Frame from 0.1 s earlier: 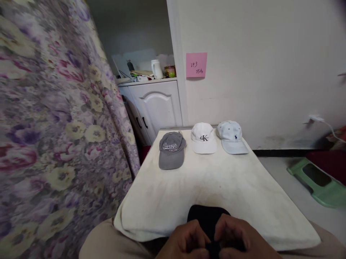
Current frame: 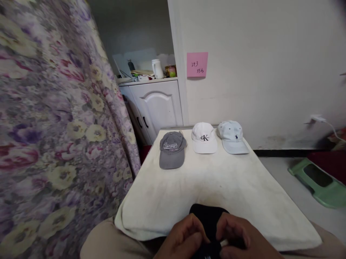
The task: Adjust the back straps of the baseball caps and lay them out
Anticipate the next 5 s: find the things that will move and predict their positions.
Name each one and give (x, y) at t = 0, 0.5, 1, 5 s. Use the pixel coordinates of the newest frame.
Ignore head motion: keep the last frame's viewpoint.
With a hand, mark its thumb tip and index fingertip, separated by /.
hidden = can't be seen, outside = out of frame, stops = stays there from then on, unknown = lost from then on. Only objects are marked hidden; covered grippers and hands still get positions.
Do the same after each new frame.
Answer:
left hand: (204, 240)/(204, 244) (211, 256)/(204, 247) (212, 247)/(202, 241) outside/(205, 247)
right hand: outside/(222, 244) (224, 256)/(222, 244) (222, 253)/(210, 240) (215, 245)/(217, 241)

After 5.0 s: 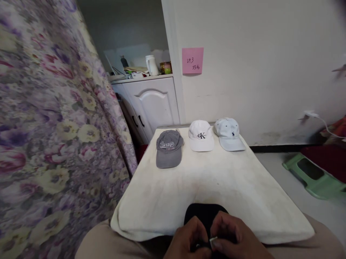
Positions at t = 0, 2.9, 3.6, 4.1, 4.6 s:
dark navy baseball cap: (207, 223) (217, 218) (218, 197) (215, 207) (211, 212)
left hand: outside/(204, 246) (200, 236)/(206, 228) (212, 221)/(217, 217) (219, 240)/(227, 226) (216, 256)/(220, 232)
right hand: (213, 244)/(215, 239) (247, 225)/(229, 216) unknown

